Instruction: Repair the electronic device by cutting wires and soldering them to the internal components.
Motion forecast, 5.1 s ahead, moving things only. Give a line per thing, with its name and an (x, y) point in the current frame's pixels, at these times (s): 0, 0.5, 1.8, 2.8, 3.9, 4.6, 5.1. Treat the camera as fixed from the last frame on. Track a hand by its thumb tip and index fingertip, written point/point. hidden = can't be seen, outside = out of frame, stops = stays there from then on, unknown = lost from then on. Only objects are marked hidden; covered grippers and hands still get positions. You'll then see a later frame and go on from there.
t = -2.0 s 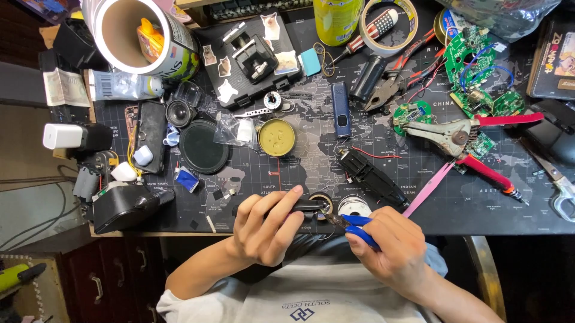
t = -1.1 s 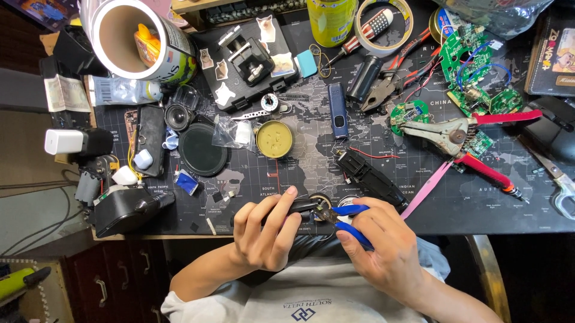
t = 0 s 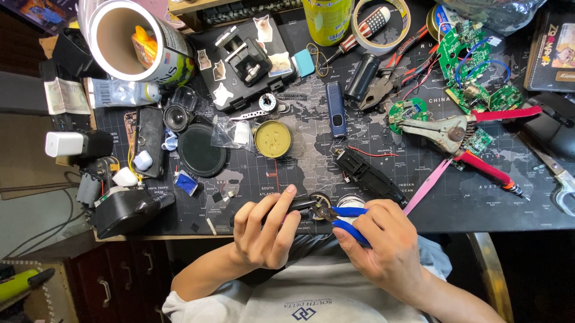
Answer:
blue-handled wire cutters: (341, 219) (343, 222) (361, 217) (356, 222) (355, 224) (356, 220) (359, 219)
black device with pink battery: (279, 210) (280, 210) (281, 221) stops
left hand: (291, 219)/(294, 215) (293, 219)/(294, 216) (303, 231)/(301, 226) (305, 231)/(305, 230) (302, 237)/(303, 231) (296, 233)/(299, 226) (302, 233)/(301, 225)
right hand: (339, 232)/(357, 234) (337, 234)/(363, 241) (361, 229)/(395, 223) (348, 237)/(397, 235) (351, 240)/(398, 236) (361, 233)/(392, 227) (366, 226)/(395, 228)

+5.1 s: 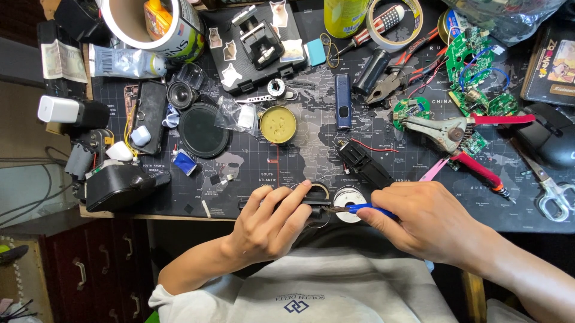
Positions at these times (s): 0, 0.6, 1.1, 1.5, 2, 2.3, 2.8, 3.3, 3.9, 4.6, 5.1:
blue-handled wire cutters: (357, 209) (355, 208) (355, 207) (355, 207) (362, 196) (369, 180) (372, 160) (370, 150) (397, 145) (403, 164) (403, 164)
black device with pink battery: (286, 205) (286, 205) (286, 206) (289, 207) (291, 207) (291, 208) (243, 194) (222, 163) (251, 174) (273, 169) (275, 176)
left hand: (305, 214)/(304, 207) (305, 214)/(304, 207) (303, 216)/(304, 208) (302, 214)/(302, 207) (311, 215)/(300, 206) (313, 214)/(301, 206) (296, 184)/(291, 178) (242, 136)/(236, 115) (273, 166)/(261, 151) (289, 180)/(278, 169) (290, 185)/(277, 179)
right hand: (363, 215)/(391, 219) (362, 216)/(390, 217) (357, 217)/(388, 216) (358, 217)/(388, 217) (364, 209)/(394, 208) (364, 191)/(397, 189) (364, 173)/(399, 170) (366, 165)/(403, 164) (394, 163)/(425, 161) (328, 218)/(328, 201) (308, 206)/(304, 184)

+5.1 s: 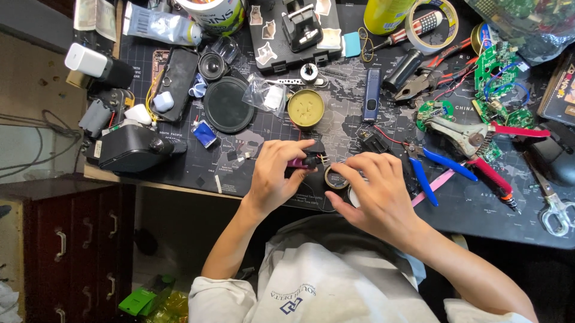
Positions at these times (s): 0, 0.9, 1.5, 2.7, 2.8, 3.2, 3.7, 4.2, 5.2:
black device with pink battery: (295, 161) (295, 153) (281, 161) stops
black electrical tape roll: (337, 177) (341, 173) (363, 164) (407, 227) (412, 229) (410, 237) (409, 229) (388, 228) (359, 293)
left hand: (318, 165)/(306, 158) (314, 151)/(305, 142) (350, 186)/(339, 157) (399, 247)/(419, 249) (403, 249)/(423, 257) (405, 240)/(433, 232) (389, 238)/(407, 234) (380, 236)/(381, 225) (362, 286)/(362, 284)
right hand: (331, 189)/(332, 165) (340, 184)/(341, 154) (367, 179)/(362, 145) (388, 250)/(406, 197) (392, 251)/(414, 201) (399, 249)/(417, 216) (384, 236)/(407, 210) (364, 244)/(390, 210) (552, 229)/(572, 215)

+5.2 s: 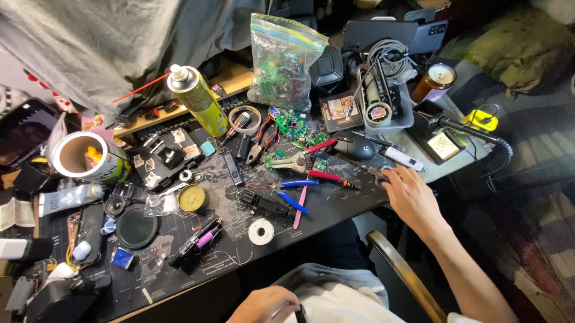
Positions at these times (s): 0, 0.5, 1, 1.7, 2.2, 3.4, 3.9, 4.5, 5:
black electrical tape roll: (299, 315) outside (261, 198) (258, 192) (258, 185) (264, 177) stops
clear-handled scissors: (377, 174) (396, 182) (314, 195) (295, 182) (293, 181) (320, 172) (324, 159) (335, 163) (335, 163)
small piece of black tape: hidden hidden hidden hidden hidden hidden (248, 182) (209, 198) (200, 203)
left hand: (297, 307)/(297, 305) (286, 311)/(293, 313) (254, 195)/(257, 189) (257, 182)/(260, 178) (259, 178)/(260, 178) (276, 183)/(260, 151) (257, 215)/(247, 179) (229, 236)/(211, 197) (217, 237)/(203, 203)
right hand: (384, 186)/(384, 172) (414, 192)/(418, 198) (330, 209)/(329, 191) (306, 186)/(308, 173) (300, 188)/(305, 174) (321, 182)/(324, 177) (308, 178)/(301, 169) (207, 199)/(206, 200) (195, 200)/(191, 199)

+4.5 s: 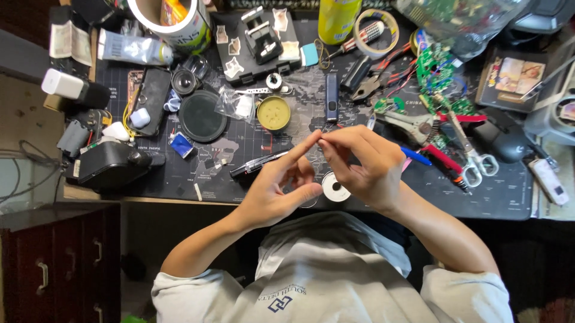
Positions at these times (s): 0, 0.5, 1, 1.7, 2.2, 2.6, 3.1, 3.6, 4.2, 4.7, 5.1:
black device with pink battery: (256, 167) (256, 167) (264, 163) (269, 159) (272, 161) (276, 164) (277, 165) (277, 165) (277, 166) (278, 171) (278, 173)
small piece of black tape: (320, 135) (304, 136) (299, 140) (296, 141) (285, 140) (284, 149) (284, 151) (285, 153) (288, 155) (286, 162) (284, 164)
left hand: (323, 190)/(318, 134) (304, 180)/(300, 132) (281, 161)/(276, 145) (281, 156)/(278, 147) (281, 157)/(281, 147) (282, 161)/(283, 151) (282, 161)/(285, 152) (282, 162)/(285, 153) (284, 163)/(286, 154) (294, 167)/(285, 161) (288, 168)/(283, 164)
right hand: (320, 137)/(319, 140) (305, 133)/(303, 131) (307, 137)/(302, 138) (306, 144)/(300, 143) (290, 135)/(286, 137) (289, 138)/(287, 142) (290, 141)/(285, 145) (292, 146)/(287, 149) (294, 147)/(292, 152) (291, 154)/(294, 153) (285, 154)/(290, 148)

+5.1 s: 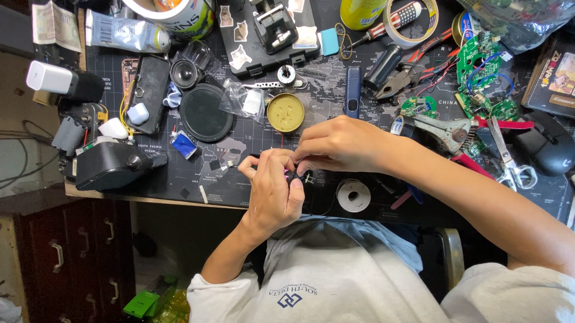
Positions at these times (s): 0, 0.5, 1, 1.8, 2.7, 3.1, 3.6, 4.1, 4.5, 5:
black device with pink battery: (287, 177) (286, 177) (286, 173) (291, 163) (289, 160) (291, 157) (293, 158) (288, 153) (286, 155) (281, 155)
left hand: (298, 180)/(292, 173) (298, 183)/(292, 175) (301, 178)/(293, 172) (306, 176)/(300, 162) (306, 164)/(299, 152) (306, 161)/(300, 153) (312, 163)/(304, 151) (293, 162)/(293, 145) (297, 156)/(280, 129) (293, 157)/(272, 127)
right hand: (295, 168)/(302, 161) (298, 162)/(301, 158) (311, 172)/(305, 171) (306, 166)/(309, 164) (314, 167)/(307, 149) (315, 165)/(310, 142) (313, 162)/(311, 150) (312, 161)/(316, 156) (315, 164)/(314, 155) (308, 158)/(311, 154)

